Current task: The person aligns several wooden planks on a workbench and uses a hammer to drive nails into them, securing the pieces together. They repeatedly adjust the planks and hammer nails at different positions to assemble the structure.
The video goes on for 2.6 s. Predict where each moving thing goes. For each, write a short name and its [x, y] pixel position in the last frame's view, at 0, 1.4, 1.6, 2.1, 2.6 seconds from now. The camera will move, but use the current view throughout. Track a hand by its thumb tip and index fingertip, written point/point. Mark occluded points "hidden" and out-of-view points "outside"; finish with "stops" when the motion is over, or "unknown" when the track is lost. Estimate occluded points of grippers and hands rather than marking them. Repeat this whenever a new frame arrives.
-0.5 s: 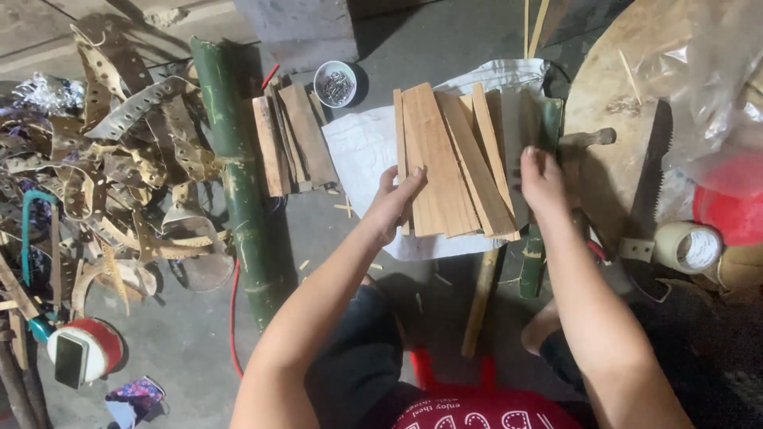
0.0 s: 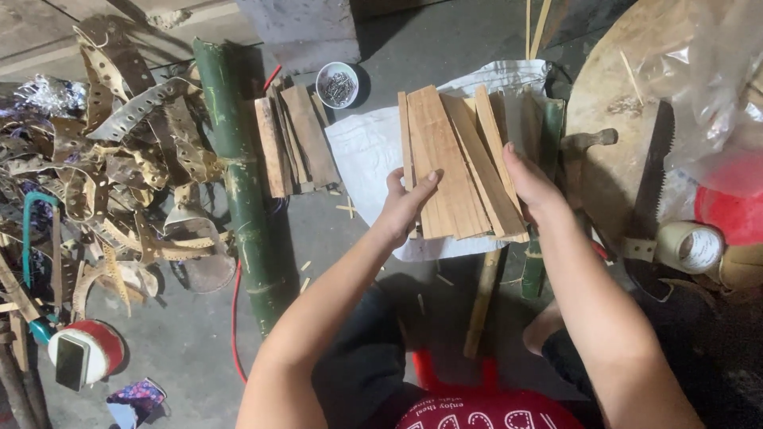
bundle of light wooden planks: [459, 164] [296, 229] [300, 231] [311, 225] [304, 227]
left hand: [438, 166]/[406, 169] [273, 246]/[261, 231] [279, 247]/[268, 235] [296, 240]/[286, 226] [287, 244]/[278, 221]
right hand: [508, 136]/[505, 147] [323, 221]/[331, 207] [316, 224]/[326, 210] [322, 207]/[328, 206] [316, 207]/[334, 198]

